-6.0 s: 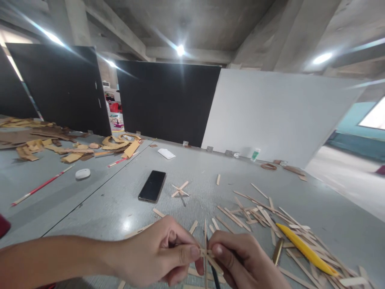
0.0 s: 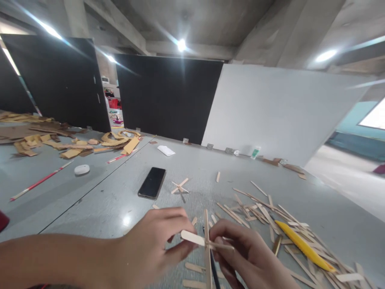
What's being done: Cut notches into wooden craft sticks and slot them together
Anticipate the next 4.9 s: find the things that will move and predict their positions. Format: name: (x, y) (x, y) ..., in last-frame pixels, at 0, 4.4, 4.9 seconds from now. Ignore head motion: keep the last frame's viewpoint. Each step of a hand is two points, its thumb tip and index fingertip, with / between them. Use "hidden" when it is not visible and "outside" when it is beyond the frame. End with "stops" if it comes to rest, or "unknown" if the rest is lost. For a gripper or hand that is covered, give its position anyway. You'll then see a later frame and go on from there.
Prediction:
slotted wooden craft stick star: (207, 243) (219, 261) (207, 253)
slotted wooden craft stick star: (180, 187) hidden (226, 211)
left hand: (191, 239)/(193, 249) (196, 258)/(195, 250) (199, 249)/(207, 244)

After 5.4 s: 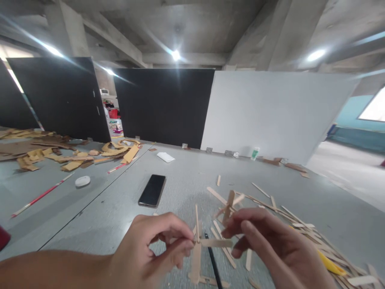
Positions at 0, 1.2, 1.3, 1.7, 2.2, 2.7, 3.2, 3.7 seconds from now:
slotted wooden craft stick star: (198, 242) (193, 228) (193, 228) (194, 226) (196, 237) (195, 242) (189, 225) (192, 222)
slotted wooden craft stick star: hidden (237, 221) (236, 222) (233, 228) (235, 228) (236, 228) (236, 233) (236, 236)
left hand: (191, 241)/(193, 248) (188, 219)/(187, 232) (188, 217)/(186, 230) (186, 218)/(187, 230) (191, 238)/(189, 240) (194, 246)/(186, 248) (191, 225)/(184, 233) (195, 222)/(186, 226)

